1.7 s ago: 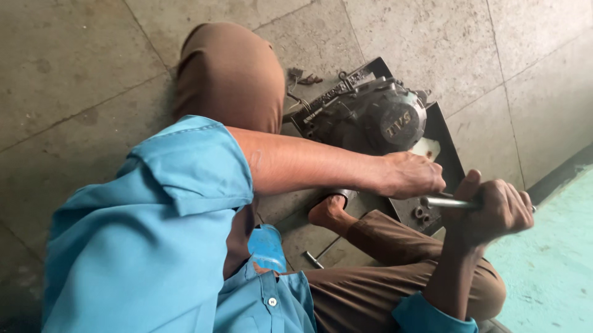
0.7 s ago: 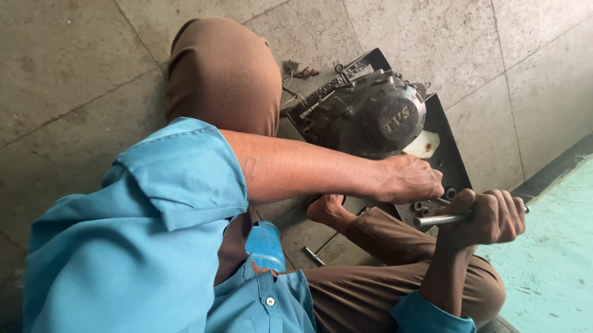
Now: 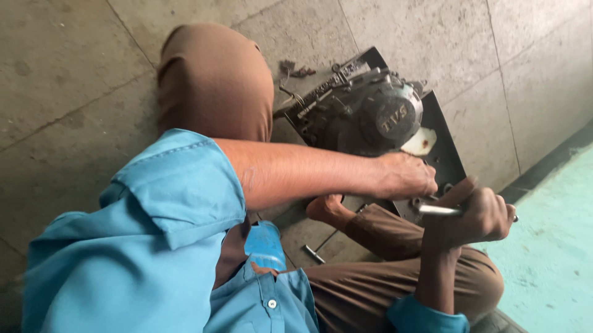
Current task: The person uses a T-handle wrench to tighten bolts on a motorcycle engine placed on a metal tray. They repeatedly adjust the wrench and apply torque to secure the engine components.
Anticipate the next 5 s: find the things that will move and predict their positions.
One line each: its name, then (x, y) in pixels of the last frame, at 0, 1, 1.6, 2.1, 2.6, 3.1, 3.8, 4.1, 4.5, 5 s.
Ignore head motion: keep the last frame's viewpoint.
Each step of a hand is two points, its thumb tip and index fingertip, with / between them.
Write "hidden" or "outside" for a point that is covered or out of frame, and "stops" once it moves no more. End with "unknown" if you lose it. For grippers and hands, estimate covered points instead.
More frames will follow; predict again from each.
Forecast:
large steel T-handle wrench: (443, 210) (490, 183) (412, 211) (395, 214) (404, 205) (402, 248) (401, 212) (393, 179) (374, 169) (369, 171)
left hand: (419, 188)/(420, 189) (443, 193)/(451, 179) (390, 203)/(399, 202) (369, 202)/(391, 196) (371, 197)/(390, 194) (385, 212)/(405, 208) (379, 207)/(397, 201) (377, 168)/(394, 155) (371, 161)/(386, 148) (365, 168)/(379, 156)
right hand: (475, 182)/(459, 208) (516, 163)/(511, 203) (417, 211)/(418, 202) (407, 217)/(399, 199) (406, 204)/(405, 199) (390, 237)/(377, 218) (397, 200)/(398, 225) (397, 186)/(376, 174) (387, 185)/(375, 170) (381, 176)/(367, 165)

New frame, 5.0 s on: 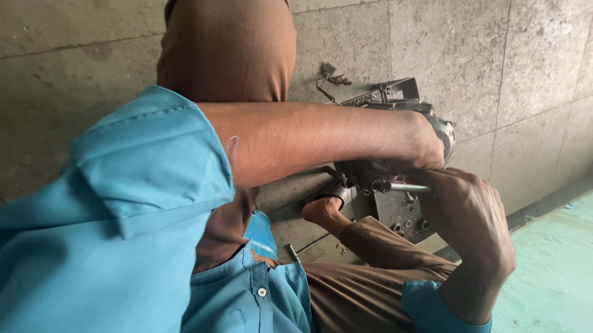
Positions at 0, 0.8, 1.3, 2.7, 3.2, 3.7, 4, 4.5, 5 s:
large steel T-handle wrench: (408, 186) (401, 204) (396, 204) (432, 169) (436, 155) (435, 156) (426, 157) (427, 127) (479, 121)
left hand: (399, 182)/(413, 174) (385, 176)/(409, 173) (403, 174)/(418, 173) (422, 163)/(420, 162) (431, 136)/(426, 137) (426, 137)/(429, 138) (419, 134)/(417, 136) (416, 129)/(413, 129) (468, 118)/(454, 124)
right hand: (428, 193)/(416, 179) (416, 185)/(399, 177) (416, 179)/(397, 176) (447, 167)/(446, 167) (465, 152)/(453, 148) (457, 156)/(448, 147) (438, 147)/(443, 147) (449, 130)/(449, 138) (497, 132)/(497, 127)

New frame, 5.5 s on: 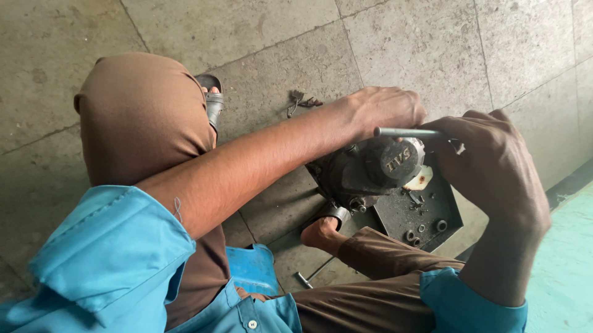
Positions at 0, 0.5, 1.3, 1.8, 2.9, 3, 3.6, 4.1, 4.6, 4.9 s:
large steel T-handle wrench: (419, 132) (429, 173) (422, 147) (398, 159) (403, 162) (389, 174) (378, 137) (388, 128) (396, 119) (398, 119)
left hand: (404, 128)/(396, 131) (406, 135)/(406, 136) (405, 139)/(397, 140) (384, 147)/(394, 143) (388, 123)/(385, 122) (383, 125)/(384, 127) (377, 143)/(375, 146) (387, 137)/(379, 140) (382, 143)/(373, 147) (373, 143)/(380, 146)
right hand: (432, 141)/(429, 135) (433, 153)/(432, 149) (426, 156)/(428, 148) (408, 161)/(403, 156) (391, 133)/(400, 143) (379, 144)/(397, 151) (377, 142)/(388, 151) (389, 138)/(400, 158) (390, 129)/(394, 157) (391, 128)/(394, 157)

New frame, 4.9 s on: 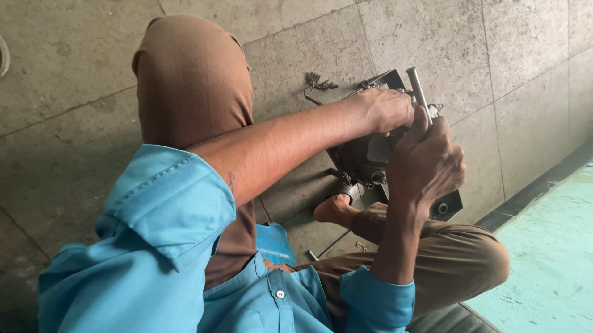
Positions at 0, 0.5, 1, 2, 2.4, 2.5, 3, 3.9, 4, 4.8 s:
large steel T-handle wrench: (422, 100) (423, 99) (425, 111) (400, 146) (396, 151) (395, 143) (404, 115) (402, 161) (405, 161) (394, 179)
left hand: (392, 125)/(398, 128) (389, 128)/(401, 124) (392, 131)/(400, 125) (388, 133)/(401, 131) (390, 132)/(395, 134) (394, 128)/(393, 133) (390, 130)/(394, 123) (381, 151)/(387, 151) (382, 152)/(387, 151) (385, 158)/(391, 158)
right hand: (421, 106)/(420, 135) (425, 105)/(423, 132) (416, 117)/(420, 133) (403, 120)/(424, 150) (378, 142)/(417, 146) (382, 135)/(418, 144) (396, 111)/(419, 140) (414, 158)/(408, 146) (413, 157)/(411, 147) (415, 173)/(405, 158)

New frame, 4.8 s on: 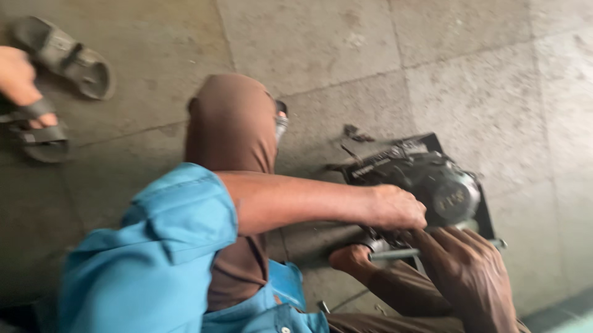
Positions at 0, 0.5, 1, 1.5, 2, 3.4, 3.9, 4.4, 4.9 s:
large steel T-handle wrench: (408, 252) (421, 256) (411, 243) (408, 260) (407, 263) (399, 277) (388, 284) (427, 222) (442, 262)
left hand: (404, 226)/(411, 227) (400, 226)/(415, 224) (406, 223)/(417, 224) (397, 232)/(407, 232) (398, 235)/(406, 236) (398, 237)/(400, 236) (390, 239)/(392, 239) (413, 233)/(407, 230) (416, 266)/(417, 255)
right hand: (427, 252)/(418, 235) (419, 210)/(427, 226) (409, 223)/(417, 235) (408, 248)/(400, 235) (412, 258)/(394, 236) (395, 255)/(390, 241) (391, 271)/(381, 246) (425, 226)/(438, 235) (436, 273)/(438, 261)

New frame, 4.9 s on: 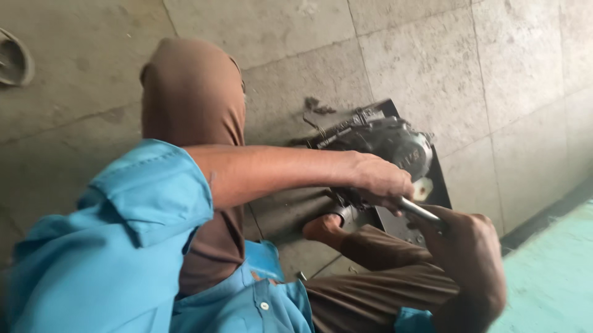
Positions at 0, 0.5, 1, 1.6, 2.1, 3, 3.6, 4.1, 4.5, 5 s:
large steel T-handle wrench: (419, 210) (404, 220) (391, 219) (399, 231) (384, 214) (392, 237) (398, 225) (406, 216) (412, 218) (415, 209)
left hand: (395, 218)/(396, 209) (388, 224)/(400, 219) (369, 210)/(366, 209) (397, 180)/(396, 181) (367, 224)/(402, 204) (380, 230)/(381, 224) (375, 232)/(399, 223) (383, 233)/(407, 213) (384, 241)/(420, 206) (382, 242)/(423, 202)
right hand: (415, 220)/(416, 208) (403, 227)/(405, 219) (399, 237)/(399, 227) (411, 267)/(400, 230) (407, 271)/(398, 230) (399, 275)/(404, 238) (405, 265)/(411, 230) (415, 228)/(421, 226) (426, 237)/(424, 222) (423, 238)/(422, 218)

